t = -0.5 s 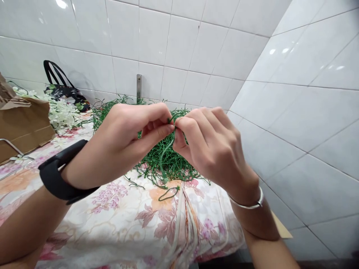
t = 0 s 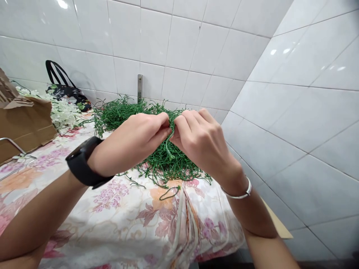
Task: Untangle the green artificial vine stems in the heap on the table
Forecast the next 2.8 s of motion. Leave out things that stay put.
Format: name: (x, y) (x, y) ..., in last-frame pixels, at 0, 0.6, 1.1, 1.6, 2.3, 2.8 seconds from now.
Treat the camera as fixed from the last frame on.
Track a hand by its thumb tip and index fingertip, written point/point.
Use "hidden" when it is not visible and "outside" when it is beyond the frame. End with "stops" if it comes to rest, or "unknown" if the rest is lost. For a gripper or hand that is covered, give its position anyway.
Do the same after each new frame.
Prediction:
green artificial vine stem: (168, 140) (178, 126) (174, 115) (172, 127) (241, 89) (303, 72)
left hand: (169, 130)/(160, 138) (175, 122)/(172, 125) (172, 114)/(176, 109) (172, 119)/(171, 122) (160, 139)/(158, 145) (144, 161)/(151, 158)
right hand: (177, 125)/(178, 130) (178, 115)/(177, 118) (177, 117)/(175, 119) (175, 118)/(174, 122) (237, 90)/(229, 98) (285, 82)/(273, 87)

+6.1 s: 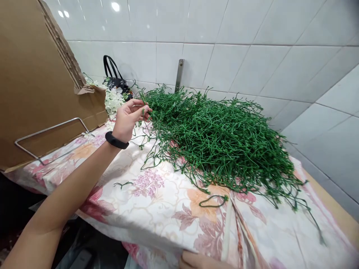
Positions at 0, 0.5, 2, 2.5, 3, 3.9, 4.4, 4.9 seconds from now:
green artificial vine stem: (144, 111) (138, 110) (143, 119) (151, 128) (152, 118) (301, 80) (282, 83) (257, 72)
left hand: (149, 108)/(146, 106) (149, 109)/(142, 108) (154, 117)/(153, 116) (164, 129)/(164, 126) (160, 115)/(168, 123) (158, 115)/(164, 109) (160, 117)/(169, 119) (162, 120)/(169, 122)

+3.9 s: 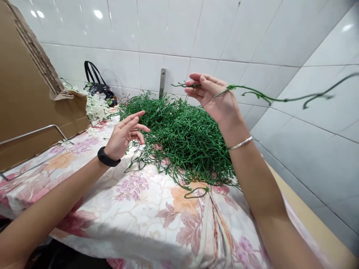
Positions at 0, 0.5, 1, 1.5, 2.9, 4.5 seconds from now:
green artificial vine stem: (244, 89) (232, 91) (223, 81) (229, 79) hidden hidden
left hand: (139, 118)/(146, 112) (141, 119)/(151, 121) (143, 123)/(151, 124) (145, 127)/(151, 129) (121, 113)/(125, 117) (106, 122)/(110, 120)
right hand: (201, 76)/(190, 78) (207, 80)/(208, 71) (240, 85)/(245, 84) (246, 80)/(250, 80) (155, 141)/(140, 139) (141, 163)/(132, 166)

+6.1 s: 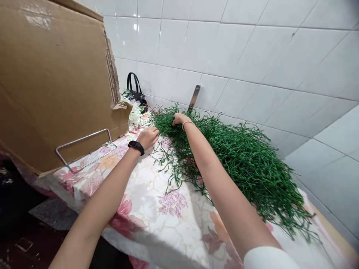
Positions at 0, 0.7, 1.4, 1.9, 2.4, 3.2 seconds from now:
tangled clump of green vine stems: (170, 123) (173, 129) (173, 129) (173, 129) (176, 128) (189, 117)
left hand: (158, 134)/(158, 136) (159, 135)/(157, 125) (159, 135)/(157, 123) unknown
right hand: (172, 122)/(173, 120) (181, 135)/(174, 118) (204, 71)/(201, 87) (182, 137)/(183, 113) (182, 125)/(181, 116) (194, 106)/(192, 98)

